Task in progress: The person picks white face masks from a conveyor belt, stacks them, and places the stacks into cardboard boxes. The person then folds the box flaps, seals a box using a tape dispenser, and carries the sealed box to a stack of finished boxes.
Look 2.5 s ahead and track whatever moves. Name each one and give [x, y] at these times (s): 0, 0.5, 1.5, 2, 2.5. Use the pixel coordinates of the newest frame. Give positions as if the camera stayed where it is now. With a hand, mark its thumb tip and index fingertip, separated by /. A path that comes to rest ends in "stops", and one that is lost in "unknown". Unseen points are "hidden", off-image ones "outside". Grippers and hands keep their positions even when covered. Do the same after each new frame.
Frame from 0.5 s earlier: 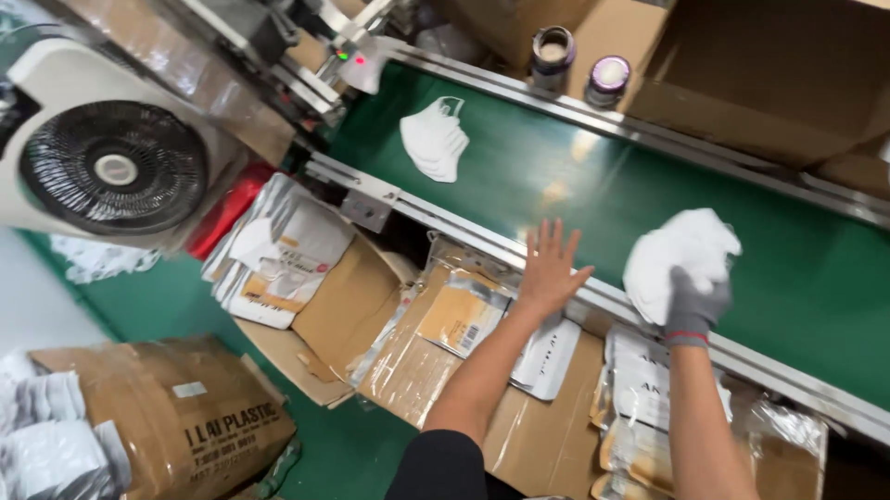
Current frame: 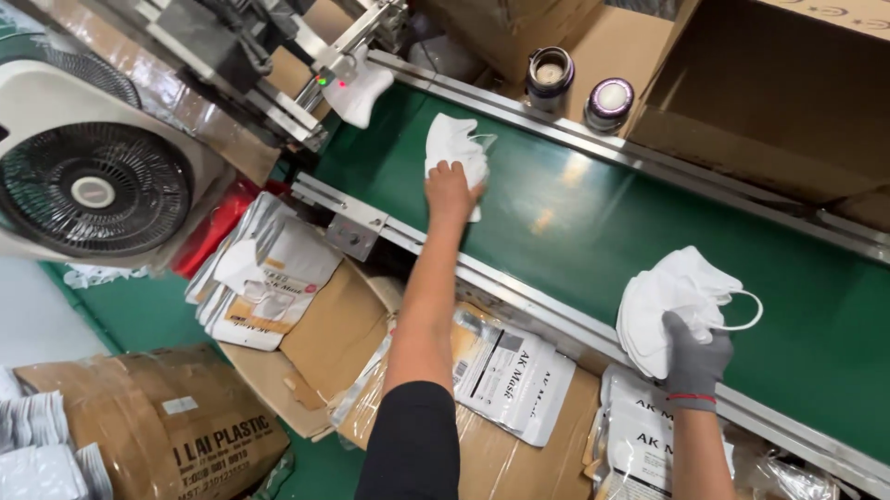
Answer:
stack of white face masks: [670, 308] [582, 241] [580, 281] [562, 359] [534, 425]
left hand: [481, 187]/[460, 173] [561, 260]/[557, 228] [587, 309]/[585, 269] [544, 341]/[542, 320] [551, 403]/[550, 370]
right hand: [671, 316]/[692, 301] [631, 273]/[673, 216] [580, 305]/[603, 258] [683, 367]/[705, 327] [558, 419]/[592, 362]

